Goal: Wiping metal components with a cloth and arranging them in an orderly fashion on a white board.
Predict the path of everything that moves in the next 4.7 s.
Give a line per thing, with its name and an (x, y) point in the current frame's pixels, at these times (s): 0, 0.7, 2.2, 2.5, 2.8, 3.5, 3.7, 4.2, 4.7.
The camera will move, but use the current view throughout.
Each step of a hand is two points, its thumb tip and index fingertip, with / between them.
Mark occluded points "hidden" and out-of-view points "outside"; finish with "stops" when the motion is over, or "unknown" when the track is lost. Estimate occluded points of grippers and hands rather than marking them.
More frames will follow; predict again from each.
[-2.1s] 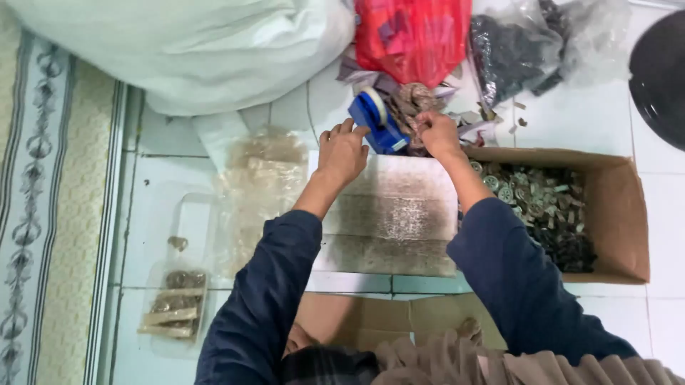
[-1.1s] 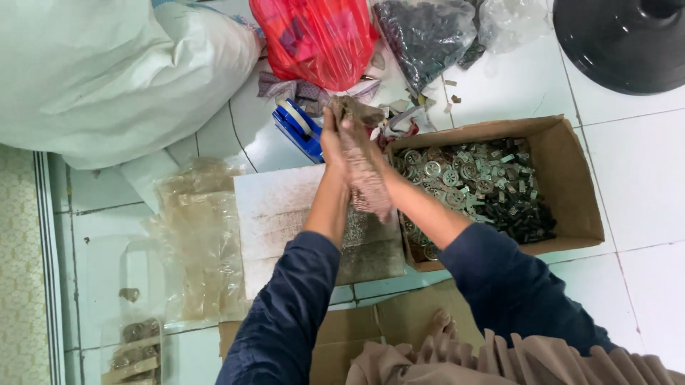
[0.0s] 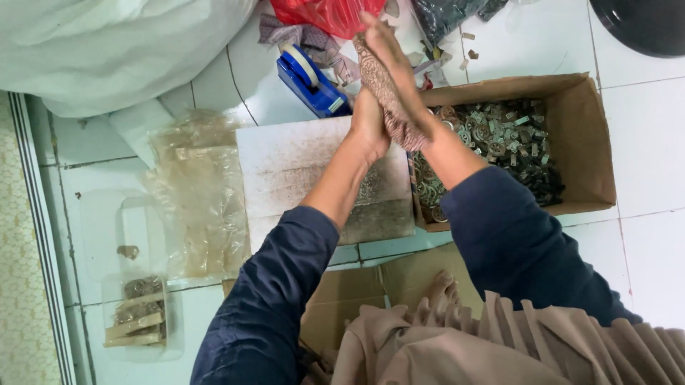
brown patterned cloth: (383, 94) (390, 55) (367, 67) stops
round silver metal disc: hidden hidden hidden (426, 107) (348, 136) (341, 134) stops
left hand: (382, 70)/(394, 68) (373, 45)/(345, 26) (438, 141)/(444, 124) (405, 132)/(416, 94) (317, 152)/(325, 113) (373, 123)/(381, 103) (415, 146)/(428, 138) (444, 165)/(446, 160) (419, 144)/(416, 139)
right hand: (369, 32)/(364, 10) (408, 20)/(420, 13) (453, 133)/(454, 125) (423, 108)/(425, 102) (347, 134)/(346, 127) (412, 103)/(407, 97) (447, 123)/(445, 117) (462, 157)/(460, 143) (442, 112)/(443, 105)

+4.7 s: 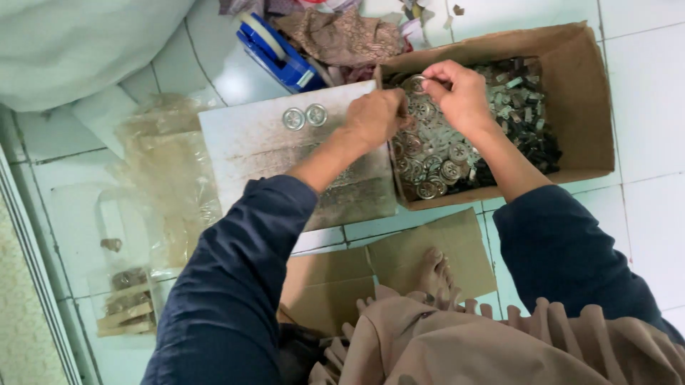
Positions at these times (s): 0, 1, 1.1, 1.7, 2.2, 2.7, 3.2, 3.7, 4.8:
round silver metal disc: (420, 83) hidden hidden (321, 132) stops
round silver metal disc: hidden hidden hidden hidden hidden (388, 133) (306, 157) hidden (301, 152)
round silver metal disc: hidden hidden hidden hidden (471, 140) (414, 109) (334, 151) hidden (322, 148)
left hand: (402, 119)/(399, 114) (337, 108)/(334, 101) (371, 106)/(368, 98) (445, 150)/(444, 149) (452, 156)/(450, 150) (381, 125)/(383, 125) (301, 145)/(303, 141) (335, 121)/(336, 118) (439, 144)/(440, 141)
right hand: (426, 84)/(426, 75) (350, 106)/(350, 97) (381, 98)/(381, 90) (463, 157)/(461, 138) (468, 140)/(471, 130) (420, 110)/(413, 99) (338, 154)/(329, 141) (373, 126)/(368, 116) (457, 146)/(459, 138)

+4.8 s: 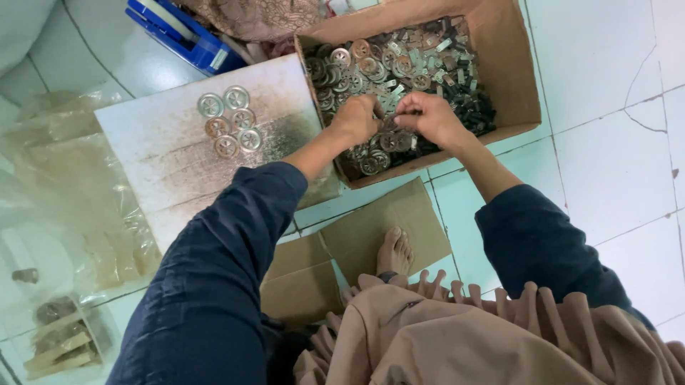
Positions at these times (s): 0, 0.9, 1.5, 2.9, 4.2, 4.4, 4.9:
round silver metal disc: hidden (270, 153) (272, 168) stops
round tarnished metal disc: hidden hidden hidden (246, 165) (245, 206) stops
round tarnished metal disc: hidden hidden hidden (272, 155) (263, 202) stops
left hand: (379, 120)/(379, 117) (235, 144)/(236, 149) (380, 122)/(378, 121) (249, 161)/(247, 160) (217, 171)/(219, 173) (153, 193)/(153, 191) (128, 267)/(96, 267)
right hand: (395, 121)/(396, 111) (264, 159)/(259, 147) (386, 121)/(390, 108) (285, 147)/(280, 141) (236, 180)/(234, 169) (180, 192)/(175, 184) (142, 244)/(105, 244)

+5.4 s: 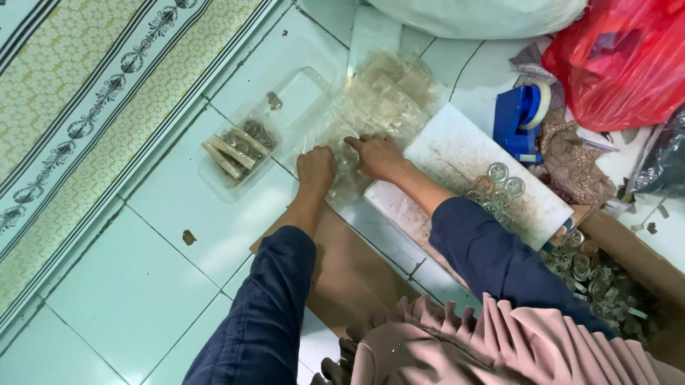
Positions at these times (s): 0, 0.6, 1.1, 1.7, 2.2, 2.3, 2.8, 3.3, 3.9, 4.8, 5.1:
small clear plastic bag: (342, 163) (420, 177) (519, 168) (558, 183) (538, 162) (534, 158) (508, 171) (548, 167) (573, 162) (496, 197) (518, 188)
round silver metal disc: (514, 186) (514, 186) (514, 186) (514, 186) (514, 186) (514, 186) (514, 186) (514, 186) (514, 186) (517, 195) (588, 180)
left hand: (327, 162)/(326, 162) (422, 140)/(421, 148) (494, 126)/(498, 126) (604, 166)/(618, 151) (525, 127)/(527, 104) (513, 116)/(515, 108) (524, 133)/(520, 135) (542, 136)/(530, 143) (551, 144)/(567, 154) (484, 169)/(488, 170) (496, 168)/(508, 165)
right hand: (361, 164)/(347, 141) (460, 116)/(460, 82) (564, 204)/(565, 194) (568, 175)/(593, 181) (586, 154)/(581, 145) (580, 151)/(570, 144) (505, 178)/(509, 176) (565, 163)/(577, 154) (598, 176)/(594, 173) (519, 193)/(523, 187) (608, 176)/(614, 169)

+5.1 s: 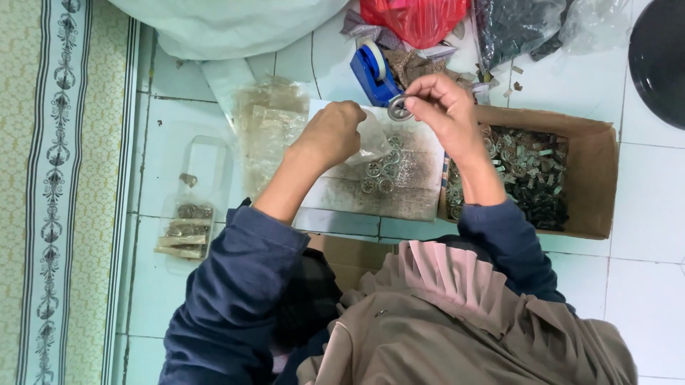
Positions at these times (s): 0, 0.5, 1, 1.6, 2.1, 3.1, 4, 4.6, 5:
small clear plastic bag: (369, 139) (386, 139) (392, 141) (379, 128) (362, 132) (372, 136) (378, 133) (380, 125) (397, 127)
left hand: (344, 136)/(354, 127) (355, 134)/(373, 118) (358, 138)/(380, 118) (346, 138)/(353, 127) (334, 133)/(336, 126) (346, 136)/(352, 127) (344, 139)/(356, 132) (374, 135)/(358, 126) (357, 134)/(379, 124)
right hand: (405, 99)/(407, 92) (401, 114)/(396, 107) (402, 139)/(401, 130) (394, 112)/(391, 101) (384, 142)/(380, 139) (395, 107)/(391, 100) (410, 105)/(414, 98) (394, 143)/(392, 127) (396, 160)/(402, 147)

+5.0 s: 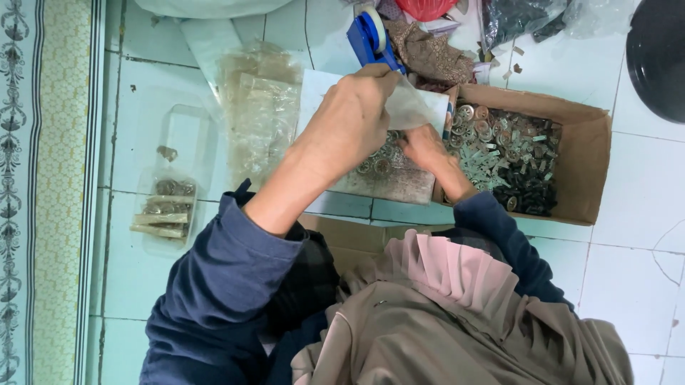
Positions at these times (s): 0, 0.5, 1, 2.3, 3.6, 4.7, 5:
small clear plastic bag: (409, 107) (396, 109) (401, 106) (395, 105) (408, 109) (396, 114) (406, 114)
left hand: (365, 113)/(390, 102) (368, 110)/(385, 93) (362, 111)/(386, 104) (367, 119)/(380, 103) (369, 111)/(399, 82) (366, 117)/(383, 96) (377, 119)/(398, 93)
right hand: (395, 143)/(401, 130) (416, 111)/(418, 93) (425, 84)/(422, 75) (402, 105)/(407, 92) (398, 145)/(400, 137) (382, 173)/(382, 156) (405, 139)/(415, 133)

